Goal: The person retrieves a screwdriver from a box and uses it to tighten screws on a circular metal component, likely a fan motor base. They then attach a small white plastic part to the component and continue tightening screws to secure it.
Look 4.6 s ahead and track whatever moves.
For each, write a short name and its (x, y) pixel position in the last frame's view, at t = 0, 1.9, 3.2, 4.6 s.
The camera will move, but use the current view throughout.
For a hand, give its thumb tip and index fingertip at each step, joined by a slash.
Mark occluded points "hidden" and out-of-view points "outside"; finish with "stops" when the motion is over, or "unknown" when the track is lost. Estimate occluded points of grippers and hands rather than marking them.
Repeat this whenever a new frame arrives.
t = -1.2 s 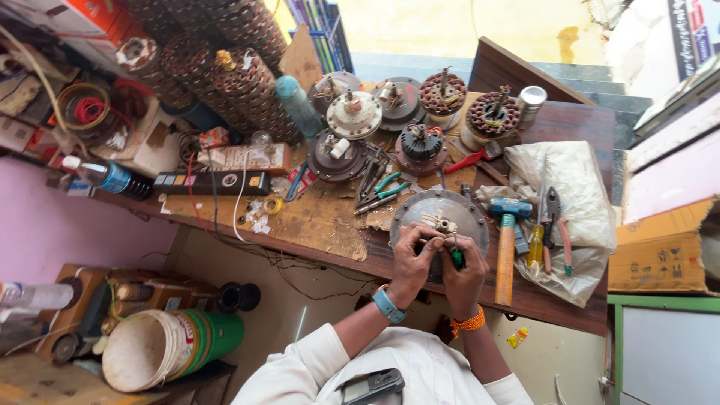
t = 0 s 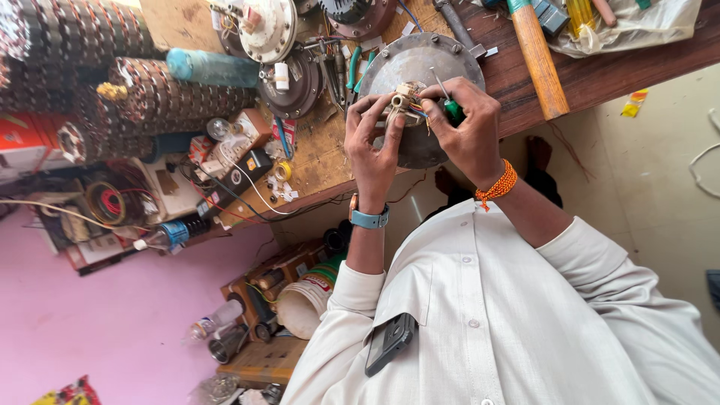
green-handled screwdriver: (451, 108) hidden (482, 87) (476, 93)
left hand: (402, 115)/(390, 92) (415, 112)/(408, 85) (410, 113)/(406, 92) (406, 110)/(403, 90)
right hand: (426, 99)/(428, 94) (588, 46)/(631, 29) (474, 84)/(505, 70) (469, 102)/(493, 60)

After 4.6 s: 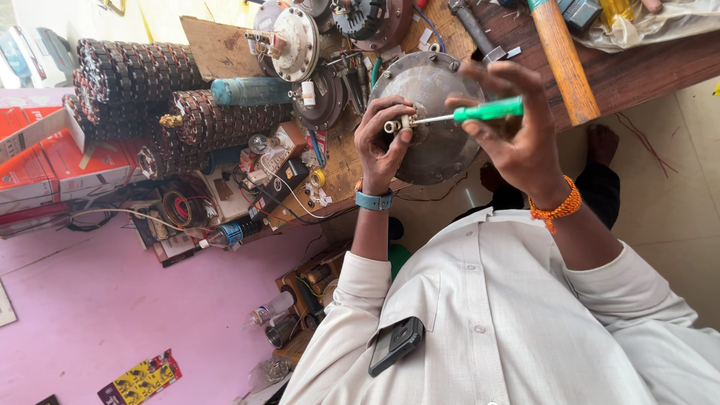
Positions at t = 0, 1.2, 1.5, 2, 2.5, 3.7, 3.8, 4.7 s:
green-handled screwdriver: (472, 113) (478, 94) (477, 95) (477, 86) (491, 80) (490, 79) (489, 78) (653, 36)
large grey round metal fan motor: (425, 117) (425, 117) (421, 117) (415, 120) (413, 120) (417, 119) (416, 120) (404, 128)
left hand: (411, 129)/(409, 108) (404, 142)/(415, 105) (406, 145)/(419, 105) (374, 159)/(422, 103) (367, 152)/(424, 98) (374, 142)/(428, 90) (377, 141)/(427, 88) (394, 183)/(422, 156)
right hand: (465, 122)/(489, 79) (458, 98)/(488, 47) (456, 96)/(488, 46) (462, 82)/(501, 38) (476, 84)/(518, 36) (475, 89)/(527, 16) (474, 83)/(523, 14) (683, 8)/outside

